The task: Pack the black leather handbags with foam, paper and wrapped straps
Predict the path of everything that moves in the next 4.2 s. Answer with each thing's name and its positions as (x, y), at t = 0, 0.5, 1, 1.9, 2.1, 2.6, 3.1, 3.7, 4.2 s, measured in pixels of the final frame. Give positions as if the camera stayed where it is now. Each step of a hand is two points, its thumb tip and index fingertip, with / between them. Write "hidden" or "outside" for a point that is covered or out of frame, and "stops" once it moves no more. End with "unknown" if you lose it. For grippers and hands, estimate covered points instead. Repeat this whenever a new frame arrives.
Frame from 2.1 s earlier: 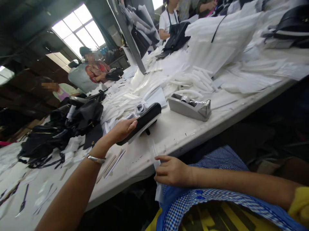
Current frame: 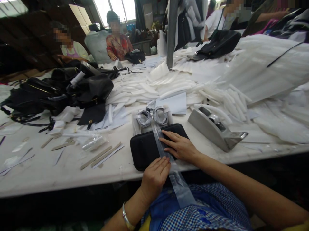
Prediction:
clear plastic strip: (173, 169) (175, 174) (174, 174) (174, 172) (174, 172) (176, 181) (171, 174) (161, 141) (161, 142)
left hand: (168, 169)/(172, 165) (166, 158)/(167, 150) (166, 159)/(167, 146) (165, 157)/(164, 139) (166, 158)/(163, 139) unknown
right hand: (166, 148)/(160, 139) (166, 150)/(160, 140) (189, 168)/(174, 163) (195, 172)/(177, 170) (184, 184)/(173, 181) (187, 195)/(175, 195) (179, 174)/(168, 175) (164, 135)/(157, 136) (156, 134)/(160, 133)

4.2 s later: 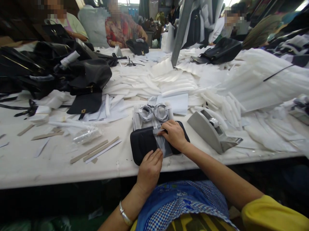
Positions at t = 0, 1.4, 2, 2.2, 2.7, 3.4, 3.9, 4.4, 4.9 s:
piece of clear tape: hidden hidden hidden (236, 135) (250, 147) (193, 150) (156, 129) hidden hidden
left hand: (160, 161)/(166, 156) (159, 143)/(163, 135) (160, 144)/(162, 135) (161, 144)/(162, 135) (163, 145)/(162, 136) (160, 145)/(163, 135) stops
right hand: (158, 132)/(162, 132) (166, 121)/(168, 121) (226, 129)/(220, 133) (235, 127)/(228, 130) (262, 152)/(252, 152) (199, 151)/(194, 151) (159, 129)/(158, 129) unknown

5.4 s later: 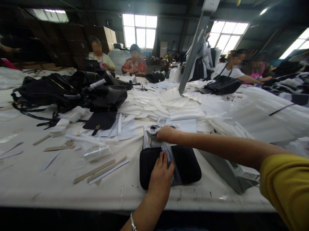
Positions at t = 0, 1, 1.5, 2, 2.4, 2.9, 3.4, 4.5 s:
black leather handbag with wrapped straps: (169, 163) (167, 160) (169, 159) (171, 163) (185, 180) (182, 177) (179, 173) (171, 175)
clear plastic strip: (173, 163) (171, 165) (170, 159) (172, 166) (183, 183) (182, 180) (181, 176) (173, 176)
white foam strip: hidden hidden hidden hidden hidden (128, 120) (129, 114) (147, 113)
left hand: (170, 170)/(173, 161) (169, 172)/(172, 161) (171, 176)/(175, 167) (148, 155)/(147, 153) (154, 170)/(154, 166) (131, 124)/(132, 123) (119, 117)/(118, 119) (149, 159)/(154, 161)
right hand: (160, 138)/(160, 138) (166, 149)/(164, 143) (174, 157)/(168, 150) (192, 155)/(186, 151) (204, 171)/(196, 167) unknown

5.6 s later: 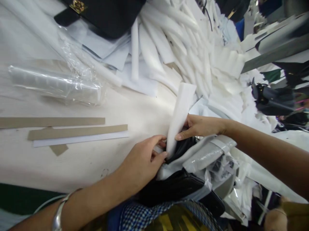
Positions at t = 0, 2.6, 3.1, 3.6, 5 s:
black leather handbag with wrapped straps: (188, 176) hidden hidden (209, 213) (192, 194)
white foam strip: (180, 119) hidden hidden hidden (170, 139)

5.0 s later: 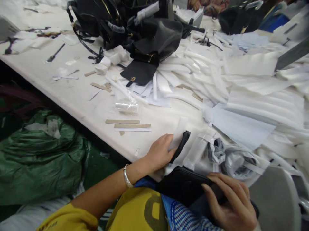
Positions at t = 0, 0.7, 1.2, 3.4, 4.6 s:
black leather handbag with wrapped straps: (203, 180) (188, 175) (203, 177) hidden hidden
clear plastic strip: hidden (190, 206) (203, 211) hidden hidden
white foam strip: (179, 133) (169, 140) (175, 142) hidden hidden
left hand: (176, 147)/(176, 142) (160, 180)/(168, 183) (170, 173)/(183, 181) outside unknown
right hand: (205, 182)/(210, 180) (208, 178)/(213, 178) (229, 178)/(230, 176) outside outside

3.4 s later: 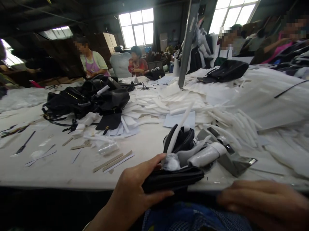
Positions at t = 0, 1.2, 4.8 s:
black leather handbag with wrapped straps: (181, 164) (199, 187) (179, 179)
white foam strip: (178, 132) (177, 170) (165, 165)
left hand: (169, 192)/(165, 156) (175, 214)/(178, 229) (140, 227)/outside
right hand: (203, 211)/(194, 184) (196, 156)/(182, 176) (185, 144)/(180, 152)

